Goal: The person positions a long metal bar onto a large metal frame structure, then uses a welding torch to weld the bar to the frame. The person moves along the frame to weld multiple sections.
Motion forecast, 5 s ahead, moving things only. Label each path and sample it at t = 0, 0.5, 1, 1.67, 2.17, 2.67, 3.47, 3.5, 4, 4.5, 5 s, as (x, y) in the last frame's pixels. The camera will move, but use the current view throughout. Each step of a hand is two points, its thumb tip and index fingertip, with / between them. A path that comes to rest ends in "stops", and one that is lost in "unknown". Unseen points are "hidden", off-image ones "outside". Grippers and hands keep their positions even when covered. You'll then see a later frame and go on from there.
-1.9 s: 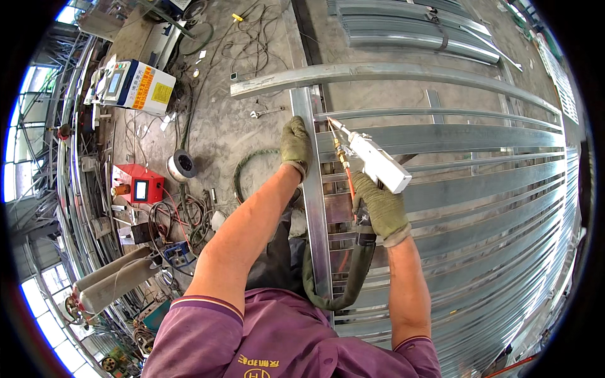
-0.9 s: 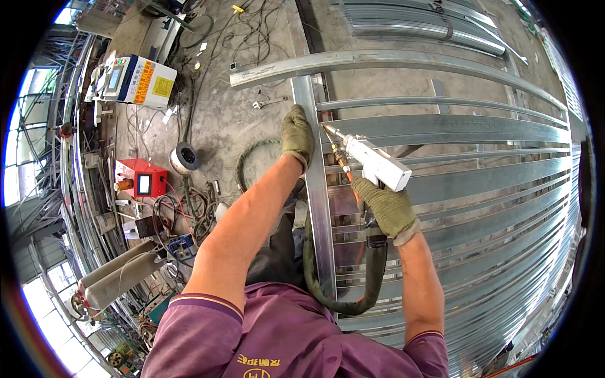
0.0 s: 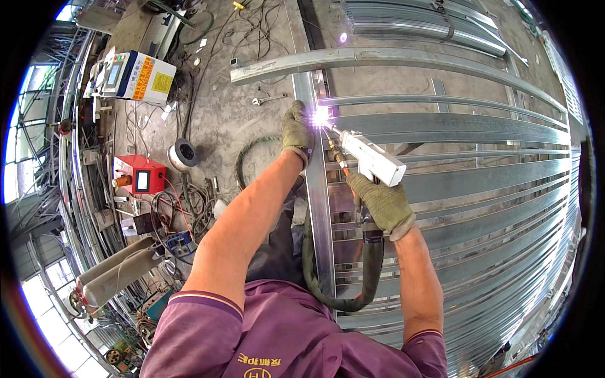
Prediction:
white handheld laser welding torch: (369, 157) (369, 158) (370, 160) (369, 164) (372, 167) (371, 171) (370, 175) (370, 175) (372, 181) (370, 184) (371, 188)
right hand: (352, 178)/(353, 170) (352, 179)/(353, 169) (353, 181)/(355, 172) (352, 184)/(355, 169) (354, 187)/(356, 172) (352, 191)/(355, 175) (351, 197)/(355, 182) (351, 197)/(355, 182) (355, 200)/(356, 193) (353, 205)/(356, 190) (353, 209)/(355, 196)

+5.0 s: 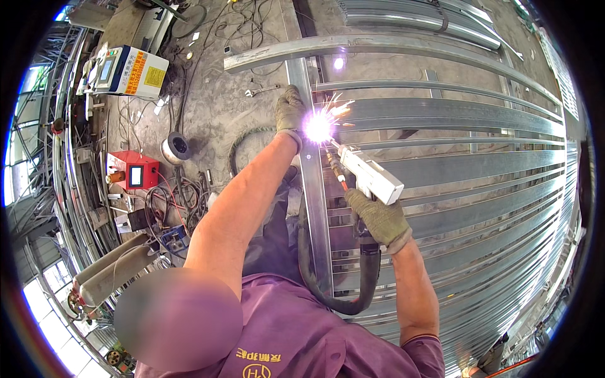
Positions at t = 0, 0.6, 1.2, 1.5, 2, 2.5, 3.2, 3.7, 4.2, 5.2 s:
white handheld laser welding torch: (368, 173) (371, 185) (361, 181) (356, 181) (376, 199) (369, 194) (368, 196) (369, 198) (367, 201) (370, 217)
left hand: (292, 88)/(297, 98) (293, 85)/(296, 97) (293, 85)/(298, 98) (295, 83)/(298, 98) (290, 83)/(294, 96) (287, 84)/(289, 94) (290, 83)/(294, 97) (289, 84)/(295, 97) (285, 82)/(289, 94) (287, 82)/(285, 91)
right hand: (350, 194)/(352, 181) (352, 204)/(352, 195) (344, 202)/(348, 189) (339, 202)/(347, 187) (359, 220)/(360, 218) (351, 214)/(352, 205) (350, 216)/(353, 200) (351, 218)/(353, 205) (350, 220)/(352, 207) (353, 238)/(355, 223)

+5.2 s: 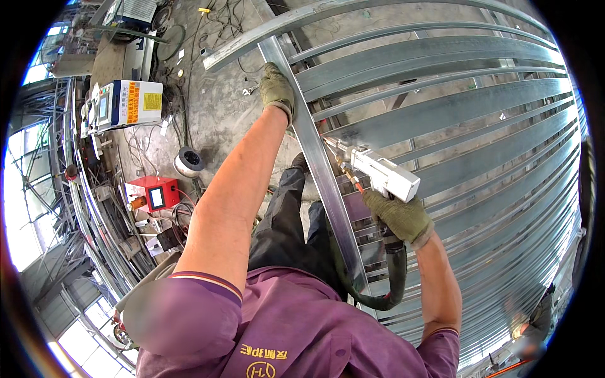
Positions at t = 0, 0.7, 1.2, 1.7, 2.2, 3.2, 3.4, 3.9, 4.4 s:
white handheld laser welding torch: (381, 172) (377, 173) (378, 176) (378, 179) (380, 184) (381, 194) (383, 195) (383, 200) (383, 205)
right hand: (367, 198)/(367, 183) (363, 199)/(364, 181) (364, 201)/(365, 185) (363, 206)/(365, 189) (365, 209)/(367, 193) (365, 219)/(369, 201) (366, 219)/(371, 205) (367, 225)/(371, 207) (367, 230)/(371, 210)

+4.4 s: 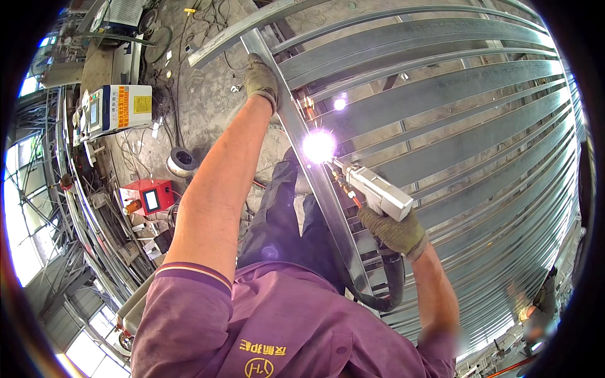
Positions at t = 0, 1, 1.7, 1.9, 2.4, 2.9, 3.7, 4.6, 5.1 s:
white handheld laser welding torch: (376, 190) (403, 253) (406, 223) (392, 202) (383, 195) (382, 198) (378, 201) (380, 207) (397, 199)
left hand: (249, 56)/(261, 66) (252, 47)/(263, 52) (274, 98)/(280, 106) (273, 104)/(282, 110) (272, 106)/(280, 113) (276, 104)/(283, 113) (276, 104)/(286, 115) (274, 103)/(283, 116) (273, 105)/(281, 116)
right hand: (361, 216)/(364, 196) (379, 269)/(387, 256) (388, 246)/(392, 234) (378, 227)/(379, 218) (370, 219)/(370, 212) (367, 222)/(366, 207) (365, 226)/(365, 210) (367, 230)/(367, 213) (377, 223)/(377, 215)

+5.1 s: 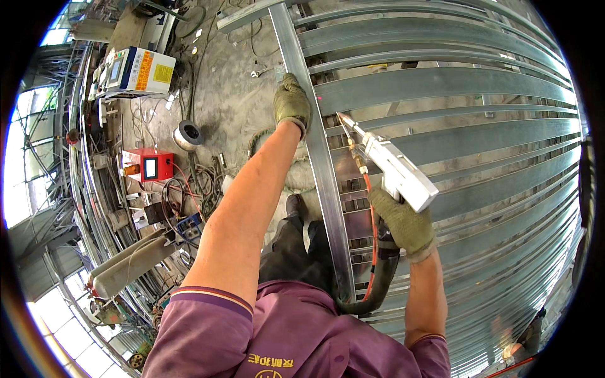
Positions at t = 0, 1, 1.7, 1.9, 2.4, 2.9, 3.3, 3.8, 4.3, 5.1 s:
white handheld laser welding torch: (397, 171) (372, 140) (369, 141) (370, 142) (371, 145) (373, 149) (374, 153) (375, 158) (379, 146) (375, 137)
right hand: (373, 195)/(374, 188) (353, 162)/(354, 152) (350, 166)/(353, 154) (351, 167)/(355, 155) (354, 169)/(356, 160) (355, 172)/(358, 161) (356, 177)/(359, 164) (356, 182)/(358, 169) (359, 168)/(362, 164) (358, 161)/(360, 153)

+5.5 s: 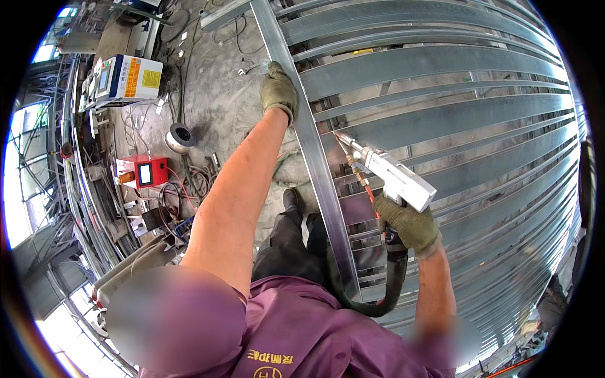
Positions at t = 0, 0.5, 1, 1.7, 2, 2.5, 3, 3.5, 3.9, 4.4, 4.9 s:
white handheld laser welding torch: (396, 178) (380, 179) (378, 179) (376, 182) (378, 182) (379, 186) (380, 192) (380, 197) (382, 201) (381, 205) (381, 209)
right hand: (378, 203)/(380, 195) (364, 203)/(365, 191) (363, 204)/(364, 187) (362, 203)/(363, 187) (361, 208)/(363, 190) (362, 210)/(364, 190) (361, 216)/(366, 197) (363, 218)/(367, 197) (363, 225)/(367, 205) (363, 229)/(367, 209) (364, 231)/(368, 211)

